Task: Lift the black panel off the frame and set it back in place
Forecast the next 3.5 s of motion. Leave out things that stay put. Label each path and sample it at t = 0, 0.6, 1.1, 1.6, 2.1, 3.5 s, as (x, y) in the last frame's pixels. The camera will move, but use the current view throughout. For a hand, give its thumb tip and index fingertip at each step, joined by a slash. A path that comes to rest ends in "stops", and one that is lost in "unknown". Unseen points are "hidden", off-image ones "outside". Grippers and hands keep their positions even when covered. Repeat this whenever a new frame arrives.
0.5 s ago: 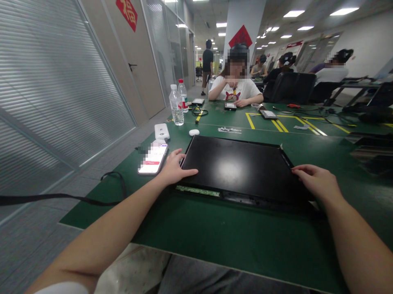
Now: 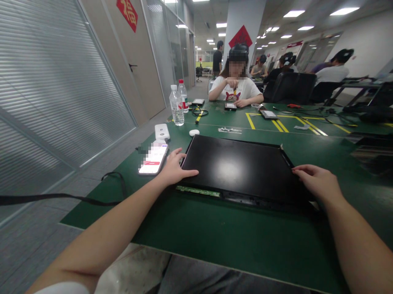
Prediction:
left hand: (197, 172)/(189, 159) (197, 173)/(189, 162) (198, 173)/(193, 158) (186, 165)/(186, 162) (185, 160)/(191, 158) (196, 159)/(195, 151)

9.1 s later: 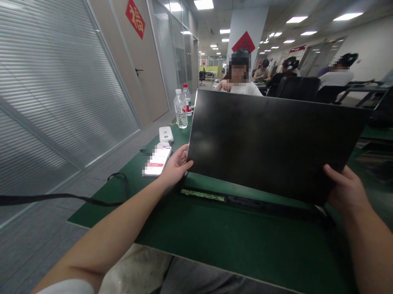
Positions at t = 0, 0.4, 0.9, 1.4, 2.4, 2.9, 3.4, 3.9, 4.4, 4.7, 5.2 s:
black flat display panel: (270, 145) (270, 146) (261, 148) (271, 139) (252, 162) stops
left hand: (195, 163)/(192, 145) (197, 163)/(192, 150) (198, 164)/(193, 150) (194, 160)/(187, 145) (200, 170)/(197, 157) stops
right hand: (317, 167)/(322, 161) (319, 168)/(323, 163) (315, 168)/(320, 164) (322, 167)/(329, 165) (300, 173)/(300, 169) (299, 174)/(299, 169) (298, 174)/(298, 170) stops

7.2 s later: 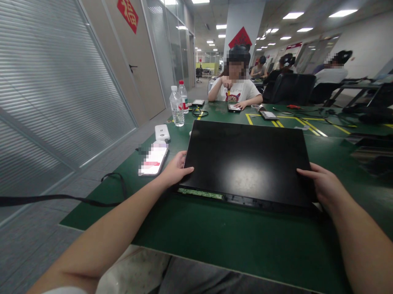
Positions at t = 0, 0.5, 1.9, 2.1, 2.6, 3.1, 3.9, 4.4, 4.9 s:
black flat display panel: (247, 161) (246, 161) (236, 162) (234, 161) (239, 165) (240, 165) (242, 164) stops
left hand: (196, 170)/(192, 154) (195, 170)/(192, 154) (188, 163)/(188, 150) (187, 161)/(187, 149) (192, 165)/(192, 153) (194, 165)/(193, 153) stops
right hand: (294, 171)/(295, 164) (297, 170)/(298, 164) (295, 167)/(299, 161) (294, 168)/(297, 161) (296, 167)/(300, 163) (295, 169)/(298, 164) (308, 167)/(311, 164) (314, 168)/(317, 165) (311, 167)/(313, 165)

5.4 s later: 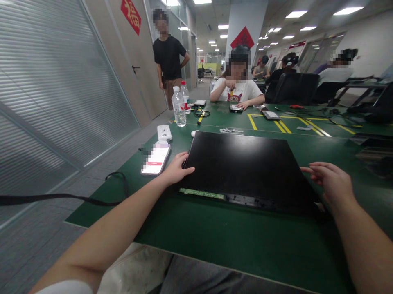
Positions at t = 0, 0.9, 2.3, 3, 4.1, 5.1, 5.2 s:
left hand: (195, 169)/(194, 157) (195, 171)/(194, 160) (194, 170)/(193, 160) (195, 171)/(193, 161) (195, 171)/(192, 162) (190, 167)/(189, 160) (190, 167)/(188, 162)
right hand: (309, 169)/(310, 167) (306, 170)/(307, 168) (298, 172)/(299, 172) (298, 172)/(297, 174) unknown

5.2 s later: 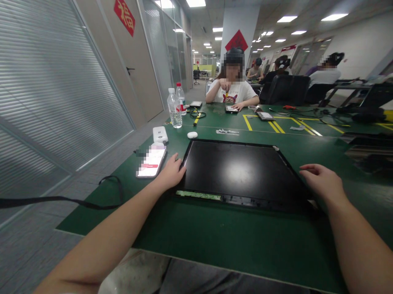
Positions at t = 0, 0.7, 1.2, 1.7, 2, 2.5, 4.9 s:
left hand: (187, 168)/(185, 164) (186, 160)/(190, 156) (186, 159)/(184, 152) (190, 157)/(190, 154) (190, 158)/(192, 153) (193, 162)/(194, 153) (194, 169)/(195, 163)
right hand: (301, 172)/(300, 172) (296, 177)/(295, 175) stops

